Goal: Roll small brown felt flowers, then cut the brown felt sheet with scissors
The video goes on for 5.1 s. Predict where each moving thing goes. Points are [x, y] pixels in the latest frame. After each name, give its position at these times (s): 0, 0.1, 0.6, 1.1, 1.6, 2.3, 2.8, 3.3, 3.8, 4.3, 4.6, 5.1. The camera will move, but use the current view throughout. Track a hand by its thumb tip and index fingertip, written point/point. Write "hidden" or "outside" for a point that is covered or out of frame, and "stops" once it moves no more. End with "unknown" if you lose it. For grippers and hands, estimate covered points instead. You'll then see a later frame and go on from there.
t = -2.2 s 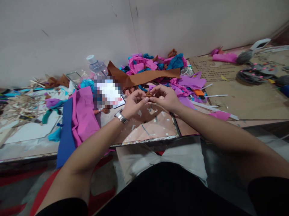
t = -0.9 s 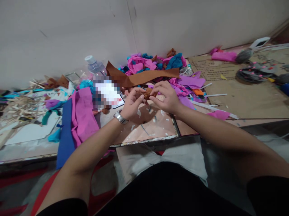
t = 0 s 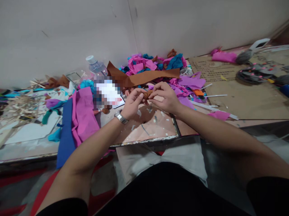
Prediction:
small brown felt flower: [147, 95] [146, 95] [147, 97] [147, 97] [149, 98] [149, 97] [149, 98] [150, 97] [149, 98] stops
left hand: [144, 94]/[145, 93] [145, 94]/[146, 93] [146, 94]/[147, 95] [148, 96]/[146, 95] [149, 100]/[150, 98] [151, 102]/[147, 95] [153, 104]/[152, 102] [153, 105]/[151, 103] [152, 104]/[151, 106] [152, 102]/[152, 108] [154, 108]/[149, 104] [148, 106]/[149, 107]
right hand: [148, 100]/[149, 99] [148, 100]/[149, 99] [148, 101]/[149, 100] [148, 100]/[149, 100] [147, 104]/[146, 95] [148, 99]/[148, 96] [148, 98]/[145, 94] [148, 99]/[146, 96] [147, 99]/[148, 95] [149, 96]/[150, 93] [147, 100]/[149, 96] [146, 101]/[148, 96]

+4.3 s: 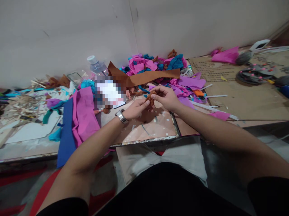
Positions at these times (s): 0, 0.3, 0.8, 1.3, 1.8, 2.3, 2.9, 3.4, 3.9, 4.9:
left hand: [152, 102]/[153, 108] [154, 108]/[149, 104] [148, 106]/[149, 107] [155, 105]/[149, 110] [151, 100]/[151, 107] [152, 103]/[150, 105] [153, 103]/[152, 110] [152, 106]/[149, 108] [152, 100]/[150, 108] [152, 104]/[150, 105]
right hand: [150, 96]/[151, 93] [148, 100]/[149, 96] [147, 101]/[148, 97] [147, 102]/[148, 97] [149, 101]/[149, 96] [149, 101]/[148, 98] [149, 102]/[148, 100] [149, 104]/[148, 101] [149, 104]/[147, 100] [150, 99]/[150, 99]

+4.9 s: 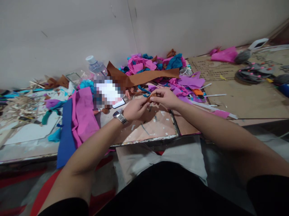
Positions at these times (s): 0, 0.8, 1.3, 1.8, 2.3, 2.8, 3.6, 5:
small brown felt flower: [150, 98] [149, 97] [149, 98] [148, 99] [149, 101] [151, 99] [152, 101] [154, 104]
left hand: [151, 104]/[150, 105] [149, 98]/[147, 105] [151, 101]/[148, 97] [149, 99]/[146, 106] [149, 95]/[148, 106] [152, 98]/[147, 106] [151, 102]/[147, 104] [151, 108]/[148, 108]
right hand: [149, 99]/[150, 98] [148, 98]/[150, 98] [148, 99]/[149, 99] [146, 101]/[149, 101] [148, 102]/[148, 101] [148, 103]/[148, 100] [148, 106]/[148, 102] [150, 110]/[150, 107]

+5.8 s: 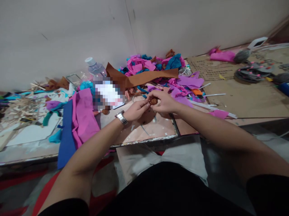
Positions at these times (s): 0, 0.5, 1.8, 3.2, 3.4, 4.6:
small brown felt flower: [154, 101] [152, 103] [151, 102] [151, 101] [143, 92] [139, 88]
thin white strip: hidden hidden hidden hidden [137, 113] [143, 103]
left hand: [150, 104]/[147, 110] [152, 106]/[146, 110] [149, 104]/[142, 106] [153, 103]/[150, 107] [144, 93]/[143, 99] [139, 93]/[141, 96]
right hand: [153, 107]/[148, 101] [152, 108]/[144, 100] [148, 107]/[145, 97] [148, 106]/[143, 95] [148, 103]/[145, 89] [145, 104]/[152, 103]

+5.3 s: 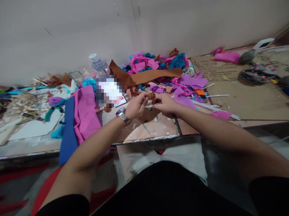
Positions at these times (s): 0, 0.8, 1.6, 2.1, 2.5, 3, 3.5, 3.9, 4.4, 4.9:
small brown felt flower: [151, 96] [150, 94] [150, 94] [151, 95] [148, 92] [146, 89] [139, 83] [139, 84] [146, 90] [150, 93]
thin white strip: [149, 106] [149, 105] [149, 105] [150, 106] [149, 103] [148, 103] [146, 99] [147, 100] [152, 98] [153, 99]
left hand: [149, 99]/[150, 98] [148, 97]/[149, 97] [148, 97]/[150, 97] [149, 98]/[150, 98] [147, 95]/[148, 97] [145, 93]/[146, 96] [140, 87]/[141, 92] [141, 87]/[141, 92] [144, 92]/[146, 94] [151, 98]/[151, 100]
right hand: [156, 106]/[155, 106] [156, 104]/[154, 104] [156, 104]/[155, 104] [156, 105]/[155, 105] [155, 102]/[154, 103] [153, 104]/[152, 102] [156, 103]/[147, 97] [152, 102]/[147, 99] [155, 93]/[156, 91] [154, 94]/[155, 91]

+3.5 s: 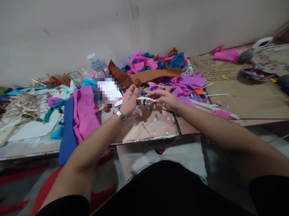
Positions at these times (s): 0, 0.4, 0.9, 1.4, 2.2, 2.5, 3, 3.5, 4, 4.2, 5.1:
small brown felt flower: [138, 83] [138, 84] [145, 90] [149, 93] [147, 91] [148, 92] [148, 97] [148, 96] [147, 94] [146, 94] hidden
thin white strip: [145, 98] [146, 100] [151, 98] [152, 99] [149, 97] hidden hidden hidden hidden hidden [142, 96]
left hand: [139, 86]/[140, 91] [140, 87]/[140, 92] [143, 92]/[145, 93] [150, 97]/[150, 100] [146, 95]/[146, 100] [147, 97]/[146, 101] [145, 100]/[143, 105] [144, 99]/[144, 104] [143, 98]/[142, 104] [142, 97]/[142, 103] unknown
right hand: [156, 103]/[147, 97] [152, 102]/[146, 99] [154, 93]/[155, 91] [154, 94]/[154, 91] [149, 100]/[149, 98] [150, 100]/[151, 99] [147, 101]/[149, 100] [147, 100]/[148, 100] [147, 99]/[148, 100] [147, 99]/[148, 100] [147, 102]/[147, 83]

